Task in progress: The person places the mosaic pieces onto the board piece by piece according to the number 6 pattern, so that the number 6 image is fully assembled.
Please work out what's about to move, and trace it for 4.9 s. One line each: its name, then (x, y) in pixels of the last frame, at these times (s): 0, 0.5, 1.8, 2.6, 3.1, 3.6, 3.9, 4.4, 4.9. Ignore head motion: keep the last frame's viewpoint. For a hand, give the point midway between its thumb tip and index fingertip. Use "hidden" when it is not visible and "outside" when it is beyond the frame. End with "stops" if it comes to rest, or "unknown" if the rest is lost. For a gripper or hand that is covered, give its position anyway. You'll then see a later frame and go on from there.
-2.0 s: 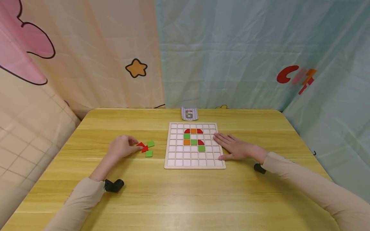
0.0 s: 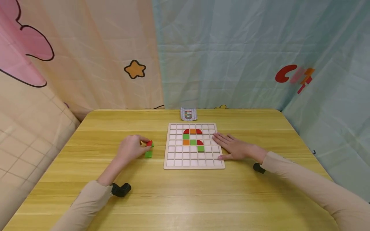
red quarter-circle mosaic piece: (150, 143) (161, 143) (190, 146) (200, 153) stops
left hand: (149, 146) (161, 145) (190, 148) (200, 154) stops

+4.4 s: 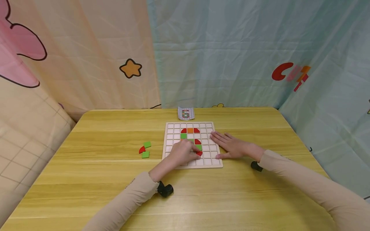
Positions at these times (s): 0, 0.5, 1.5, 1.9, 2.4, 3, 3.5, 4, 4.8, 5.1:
left hand: (200, 155) (199, 155) (198, 155) (198, 155) (198, 154) (184, 150) (172, 152) (153, 151) (146, 146) (145, 145)

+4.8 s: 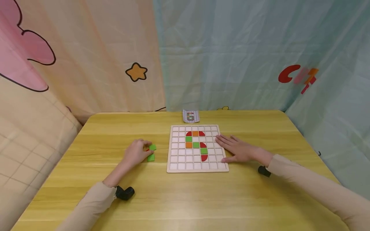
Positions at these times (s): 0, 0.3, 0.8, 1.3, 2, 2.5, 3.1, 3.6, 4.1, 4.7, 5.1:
green square mosaic piece: (153, 148) (153, 147) (155, 146) (170, 144) (190, 151) (194, 155) (197, 157) stops
left hand: (151, 149) (151, 148) (153, 148) (170, 146) (190, 153) (194, 156) (196, 158) (197, 159) (197, 159) (188, 155) (172, 153)

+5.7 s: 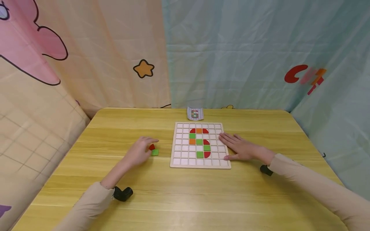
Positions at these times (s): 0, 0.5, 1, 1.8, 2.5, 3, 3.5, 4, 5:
red quarter-circle mosaic piece: (152, 147) (152, 147) (149, 148) (146, 149) (153, 147) (165, 150) (179, 152) (189, 153) (193, 154)
left hand: (153, 146) (151, 147) (149, 148) (145, 150) (151, 149) (165, 152) (179, 154) (189, 155) (193, 155)

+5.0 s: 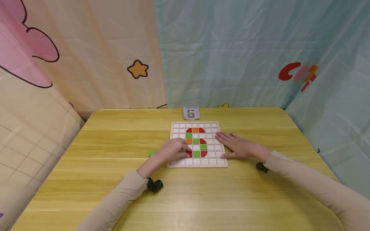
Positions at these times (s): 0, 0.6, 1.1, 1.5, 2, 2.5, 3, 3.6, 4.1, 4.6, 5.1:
green square mosaic piece: (151, 153) (151, 153) (151, 153) (152, 153) (152, 153) (152, 154) (152, 154) (157, 149) (171, 146) (183, 146) (189, 146)
left hand: (189, 155) (190, 155) (186, 152) (174, 149) (157, 150) (149, 155) (149, 155) (155, 151) (170, 148) (182, 147) (187, 148)

